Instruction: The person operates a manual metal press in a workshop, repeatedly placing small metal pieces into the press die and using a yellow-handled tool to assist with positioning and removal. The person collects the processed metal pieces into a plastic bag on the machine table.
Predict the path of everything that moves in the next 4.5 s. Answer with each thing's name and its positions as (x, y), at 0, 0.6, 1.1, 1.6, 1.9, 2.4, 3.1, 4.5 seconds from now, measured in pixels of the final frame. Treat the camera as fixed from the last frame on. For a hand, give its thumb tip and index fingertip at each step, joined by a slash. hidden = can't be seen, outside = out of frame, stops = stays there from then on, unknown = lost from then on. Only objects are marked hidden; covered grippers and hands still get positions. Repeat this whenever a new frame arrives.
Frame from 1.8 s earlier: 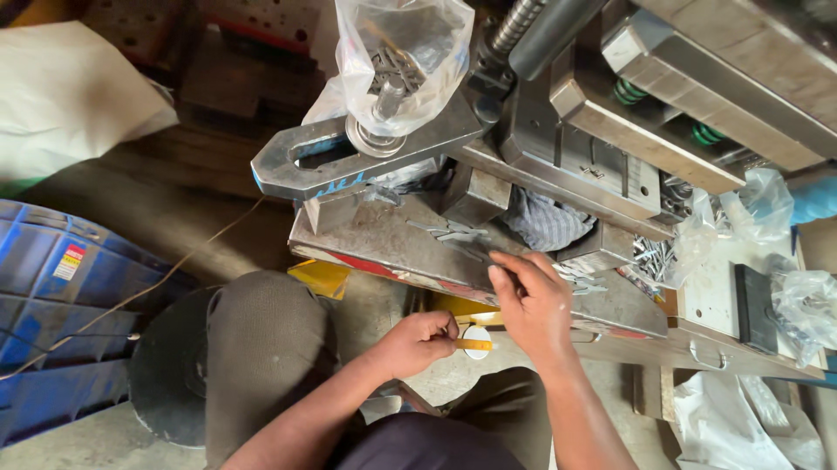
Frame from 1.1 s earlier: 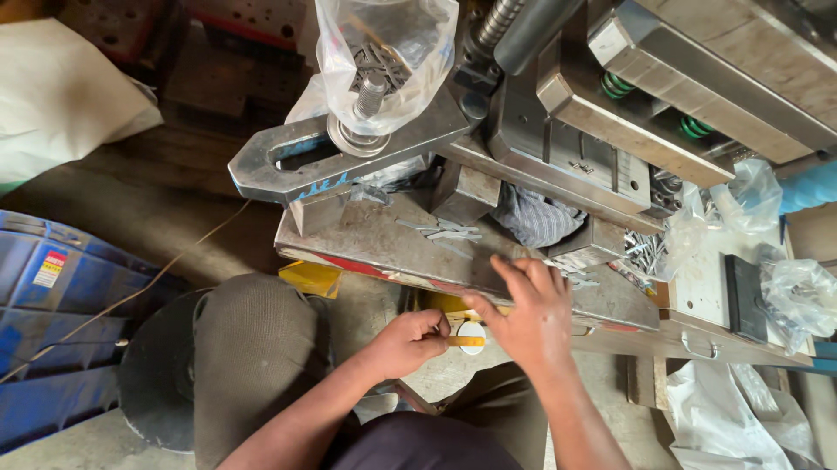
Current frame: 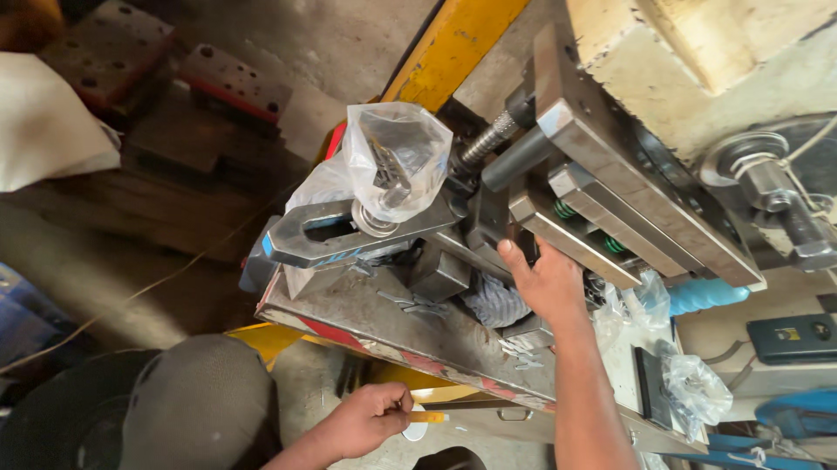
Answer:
yellow-handled tool: (425, 416) (429, 418) (430, 419) (427, 421) (408, 414) (405, 414) (377, 414) (382, 421)
left hand: (409, 421)/(401, 418) (412, 423)/(405, 420) (412, 426)/(404, 421) (410, 424)/(404, 419) (401, 417)/(396, 409) (404, 412)/(398, 408) (367, 422)/(362, 417) (369, 425)/(364, 422)
right hand: (502, 245)/(524, 223) (506, 254)/(528, 219) (490, 266)/(538, 220) (475, 269)/(522, 223) (465, 339)/(488, 312) (477, 351)/(470, 351) (492, 353)/(484, 361) (471, 342)/(467, 355)

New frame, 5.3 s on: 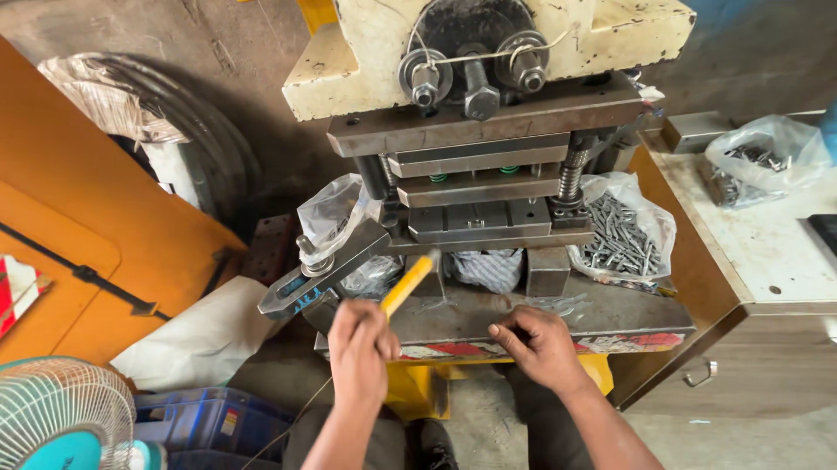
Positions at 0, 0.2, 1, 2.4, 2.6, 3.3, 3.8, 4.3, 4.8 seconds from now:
yellow-handled tool: (405, 286) (405, 235) (417, 233) (424, 229) (428, 226) (437, 228) (448, 225) (411, 244) (401, 233)
left hand: (379, 318)/(379, 318) (385, 256)/(382, 254) (405, 257)/(402, 256) (417, 253)/(414, 254) (417, 246)/(415, 248) (422, 243)/(420, 243) (443, 251)/(437, 245) (407, 276)/(403, 273) (394, 261)/(392, 263)
right hand: (493, 330)/(504, 332) (494, 333)/(504, 334) (510, 325)/(512, 320) (466, 249)/(465, 205) (466, 245)/(478, 192) (448, 249)/(476, 210) (462, 248)/(481, 196) (469, 245)/(470, 209) (449, 237)/(448, 217)

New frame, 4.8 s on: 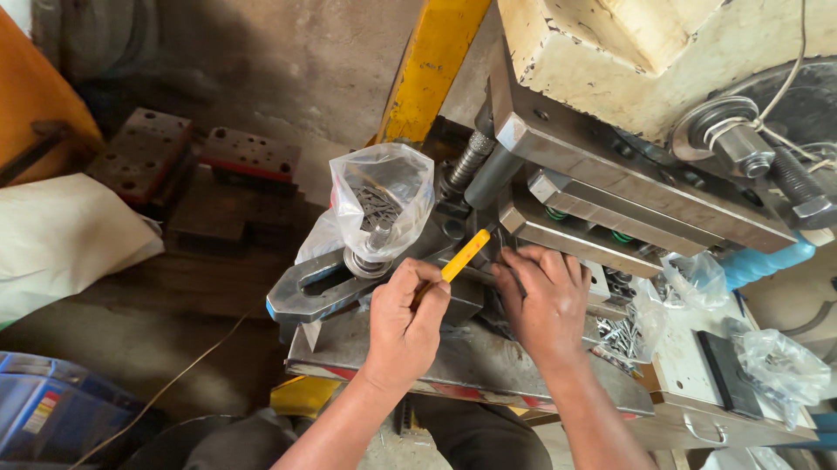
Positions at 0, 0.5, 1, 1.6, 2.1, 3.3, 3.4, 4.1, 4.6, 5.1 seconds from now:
right hand: (496, 273)/(507, 254) (488, 273)/(522, 218) (494, 275)/(524, 224) (471, 376)/(474, 367) (419, 400)/(452, 360) (523, 286)/(537, 253) (511, 269)/(532, 239) (501, 248)/(524, 229) (501, 253)/(532, 233) (517, 277)/(540, 226)

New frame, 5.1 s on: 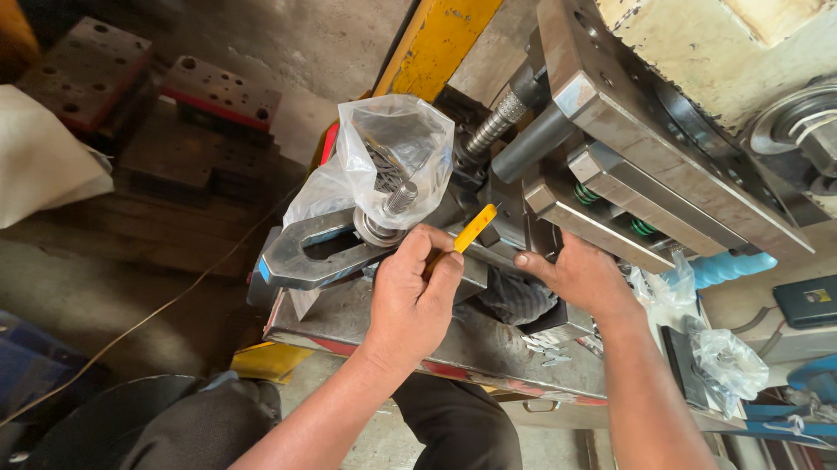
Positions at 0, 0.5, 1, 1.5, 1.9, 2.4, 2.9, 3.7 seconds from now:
yellow-handled tool: (473, 228) (498, 229) (507, 219) (516, 223) (517, 221) (520, 216) (518, 213) (526, 221)
left hand: (455, 257)/(451, 259) (481, 247)/(477, 248) (488, 233)/(487, 234) (499, 234)/(498, 234) (499, 236)/(499, 236) (506, 228)/(505, 228) (510, 227)/(507, 226) (514, 233)/(510, 232)

